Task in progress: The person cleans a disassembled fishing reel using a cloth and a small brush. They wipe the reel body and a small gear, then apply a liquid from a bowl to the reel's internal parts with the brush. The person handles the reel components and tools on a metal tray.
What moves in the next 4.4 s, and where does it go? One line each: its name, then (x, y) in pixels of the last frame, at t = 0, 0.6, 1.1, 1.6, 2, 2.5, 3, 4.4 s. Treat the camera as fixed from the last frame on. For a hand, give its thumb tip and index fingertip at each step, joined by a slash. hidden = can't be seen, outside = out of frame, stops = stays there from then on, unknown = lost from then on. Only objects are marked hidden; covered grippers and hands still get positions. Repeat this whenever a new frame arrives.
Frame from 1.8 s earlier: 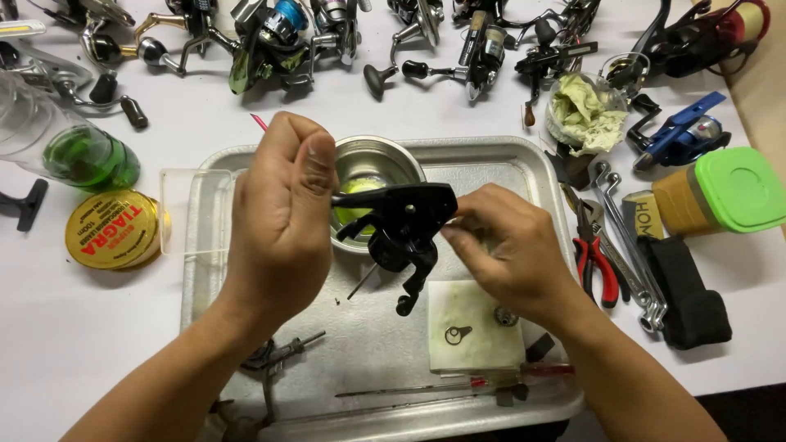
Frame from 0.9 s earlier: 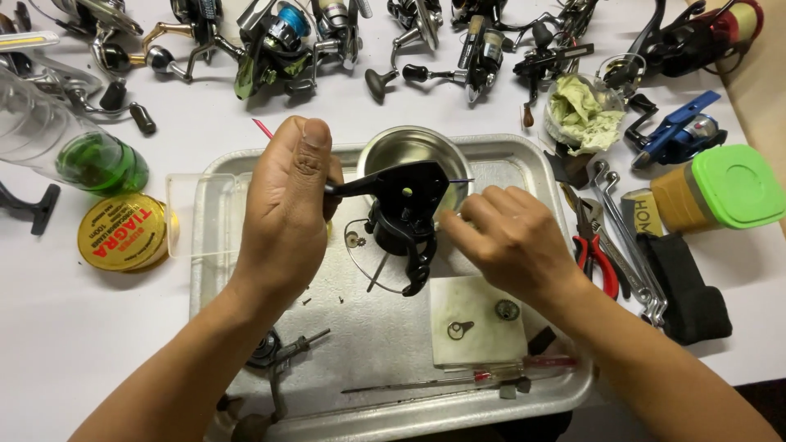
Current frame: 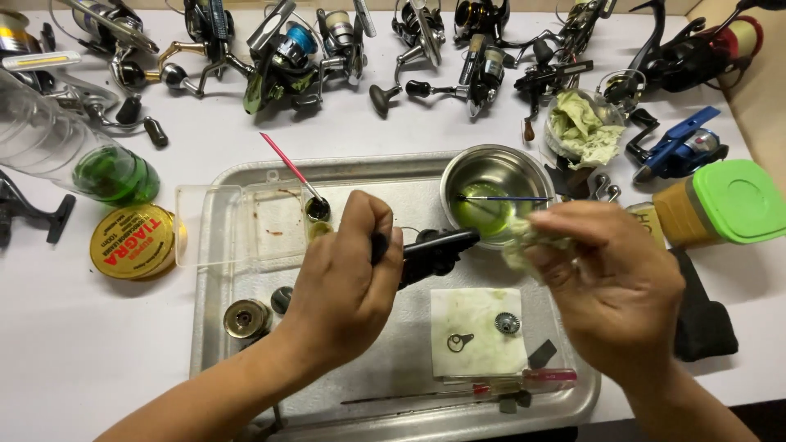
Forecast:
black fishing reel body: (427, 254) (425, 226) (437, 249) (438, 245) (439, 252) (439, 241) (434, 237) (437, 303)
crumpled pale green wiping cloth: (528, 248) (464, 265) (471, 250) (472, 241) (459, 249) (490, 252) (505, 238) (467, 264)
left hand: (396, 234)/(387, 244) (428, 272)/(394, 293) (440, 290)/(409, 313) (433, 284)/(405, 303) (437, 287)/(404, 308) (434, 289)/(399, 308) (422, 276)/(384, 298) (423, 306)/(421, 254)
right hand: (531, 256)/(536, 230) (441, 263)/(454, 255) (455, 244)/(477, 241) (480, 247)/(466, 240) (474, 250)/(461, 256) (490, 265)/(485, 262) (526, 235)/(516, 232) (436, 268)/(428, 259)

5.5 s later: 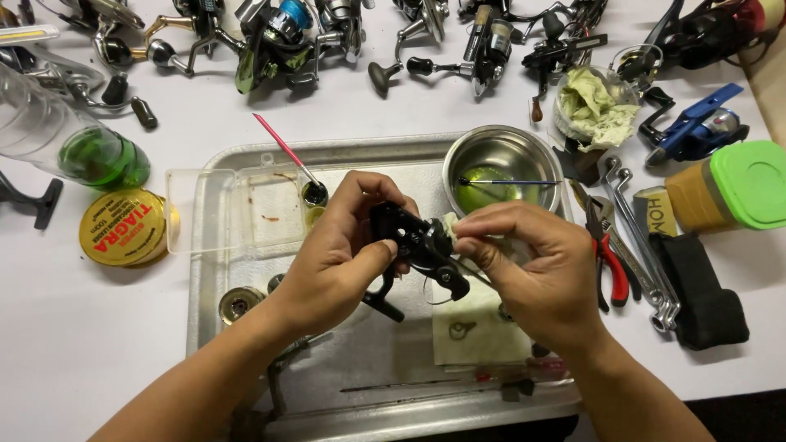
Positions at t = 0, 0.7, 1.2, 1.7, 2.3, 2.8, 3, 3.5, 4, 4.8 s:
black fishing reel body: (411, 243) (419, 251) (412, 240) (428, 275) (429, 284) (408, 276) (403, 268) (414, 279) (415, 263) (416, 259)
crumpled pale green wiping cloth: (459, 233) (471, 239) (451, 253) (473, 242) (469, 232) (436, 274) (428, 287) (437, 270) (453, 277) (485, 234)
left hand: (387, 245)/(399, 206) (421, 249)/(413, 229) (415, 239)/(399, 219) (442, 285)/(429, 263) (461, 302)/(429, 256) (433, 297)/(396, 244) (412, 293)/(389, 240) (427, 301)/(404, 249) (419, 277)/(413, 234) (440, 271)/(441, 233)
right hand: (454, 248)/(460, 234) (458, 242)/(468, 216) (451, 267)/(461, 249) (467, 235)/(460, 217) (467, 245)/(460, 256) (444, 275)/(422, 253) (444, 282)/(426, 268) (457, 268)/(432, 250) (458, 272)/(433, 234) (491, 229)/(481, 214)

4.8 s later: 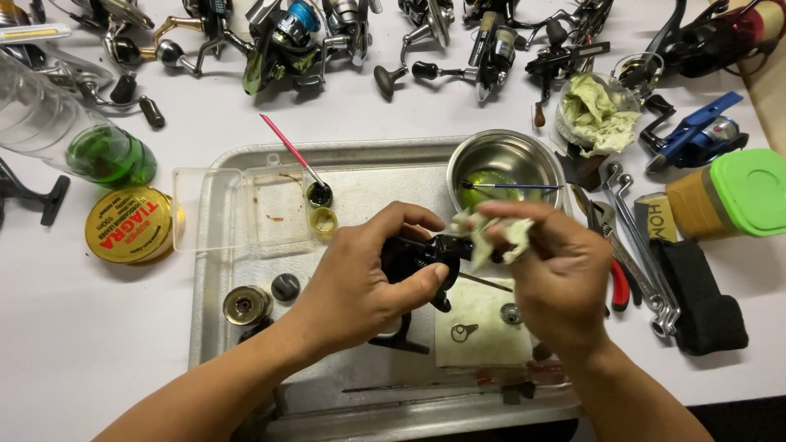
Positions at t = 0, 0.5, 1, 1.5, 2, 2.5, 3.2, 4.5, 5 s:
black fishing reel body: (420, 259) (414, 263) (406, 242) (398, 234) (403, 245) (392, 262) (403, 267) (400, 277) (386, 250)
crumpled pale green wiping cloth: (489, 236) (448, 254) (438, 281) (459, 250) (425, 279) (451, 245) (452, 251) (423, 267) (460, 254)
left hand: (444, 271)/(445, 234) (434, 255)/(430, 238) (408, 230)/(405, 207) (391, 231)/(395, 208) (401, 235)/(406, 218) (376, 228)/(398, 233) (391, 229)/(406, 247) (395, 224)/(391, 254) (371, 206)/(384, 222)
right hand: (495, 230)/(484, 216) (458, 238)/(460, 232) (444, 269)/(440, 270) (469, 237)/(469, 228) (440, 266)/(439, 268) (462, 250)/(465, 231) (448, 250)/(458, 224) (424, 279)/(427, 254) (457, 263)/(475, 217)

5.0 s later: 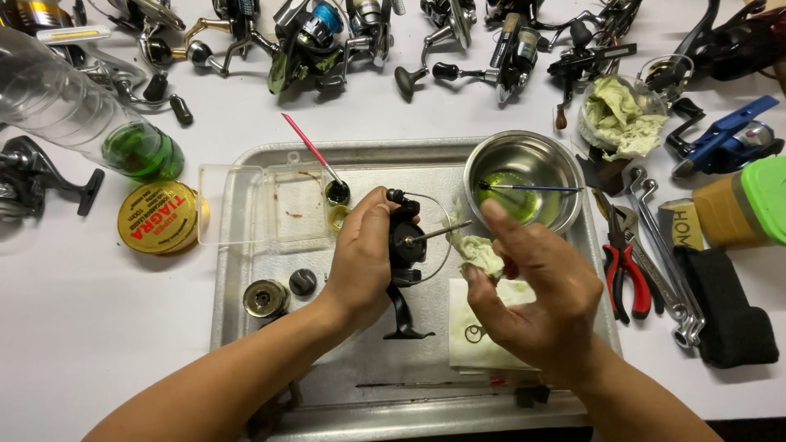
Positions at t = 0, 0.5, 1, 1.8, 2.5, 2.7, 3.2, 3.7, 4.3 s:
black fishing reel body: (404, 248) (407, 251) (425, 268) (427, 258) (417, 265) (413, 267) (432, 280) (430, 286) (416, 265)
crumpled pale green wiping cloth: (479, 253) (456, 251) (457, 273) (454, 263) (436, 256) (435, 268) (447, 279) (455, 279) (463, 243)
left hand: (391, 204)/(403, 220) (390, 201)/(407, 225) (420, 215)/(425, 245) (412, 208)/(409, 239) (419, 217)/(414, 242) (419, 219)/(427, 245) (426, 229)/(423, 259) (424, 232)/(424, 259) (416, 209)/(418, 240)
right hand: (476, 262)/(496, 217) (463, 276)/(470, 218) (453, 288)/(466, 267) (462, 260)/(484, 249) (447, 274)/(441, 245) (448, 279)/(445, 271) (459, 279)/(455, 273) (448, 283)/(508, 289) (485, 257)/(491, 245)

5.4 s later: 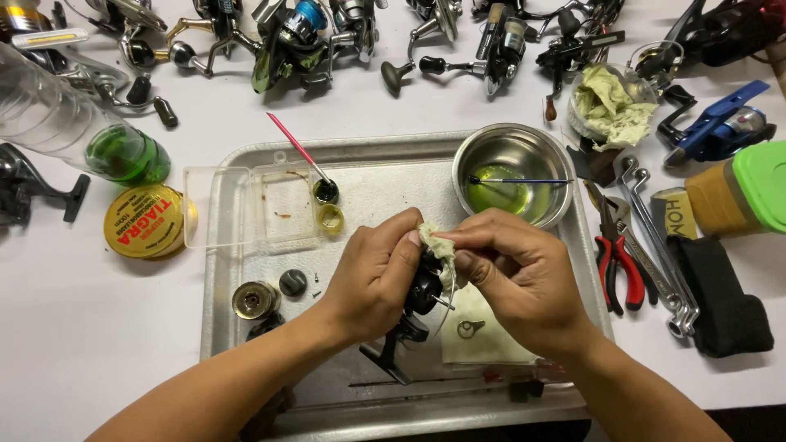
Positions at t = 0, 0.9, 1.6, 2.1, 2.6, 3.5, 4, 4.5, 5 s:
black fishing reel body: (420, 291) (400, 256) (388, 257) (390, 272) (395, 264) (402, 266) (372, 248) (362, 252) (354, 230)
crumpled pale green wiping cloth: (438, 252) (425, 246) (466, 240) (433, 251) (429, 277) (433, 256) (398, 286) (421, 234) (376, 303)
left hand: (417, 233)/(407, 261) (397, 217)/(417, 230) (388, 214)/(415, 241) (397, 218)/(407, 258) (376, 202)/(400, 234) (398, 216)/(401, 244) (360, 180)/(400, 226) (350, 185)/(393, 229) (303, 172)/(360, 197)
right hand: (453, 258)/(440, 241) (431, 261)/(432, 253) (478, 247)/(481, 229) (424, 262)/(426, 257) (424, 291)/(428, 271) (425, 260)/(425, 252) (393, 317)/(396, 308) (399, 261)/(401, 227) (391, 306)/(376, 295)

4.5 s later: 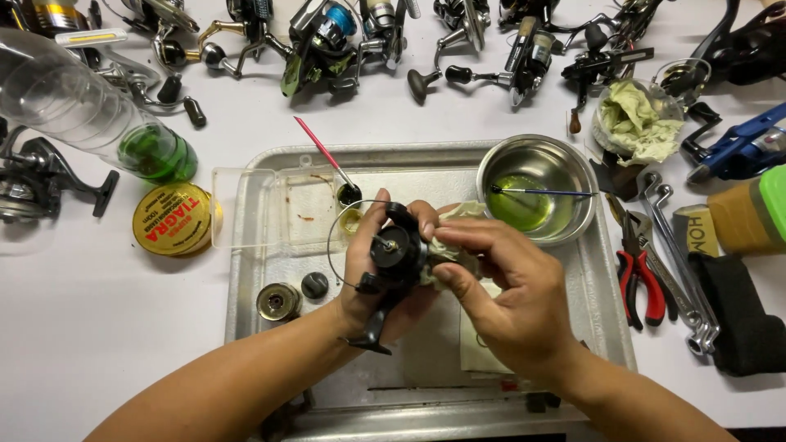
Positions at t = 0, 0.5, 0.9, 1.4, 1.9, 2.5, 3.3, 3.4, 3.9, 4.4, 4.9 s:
black fishing reel body: (394, 258) (386, 236) (420, 225) (425, 221) (419, 204) (455, 238) (449, 245) (451, 244) (454, 242) (454, 239) (461, 240)
crumpled pale green wiping cloth: (457, 243) (410, 309) (478, 269) (535, 229) (574, 266) (551, 272) stops
left hand: (384, 191)/(426, 236) (339, 176)/(393, 203) (369, 174)/(436, 188) (404, 175)/(458, 201) (402, 180)/(437, 173) (471, 238)/(463, 237) (469, 291)/(450, 228) (470, 289)/(451, 231) (462, 263)/(449, 231) (459, 258)/(445, 221) (458, 252)/(440, 219)
right hand: (435, 269)/(436, 235) (425, 313)/(410, 302) (511, 268)/(498, 261) (556, 203)/(534, 201) (586, 258)/(573, 241) (545, 282)/(546, 202) (495, 297)/(491, 201) (496, 291)/(492, 200) (500, 254)/(505, 225) (495, 245)/(507, 206) (507, 245)/(499, 257)

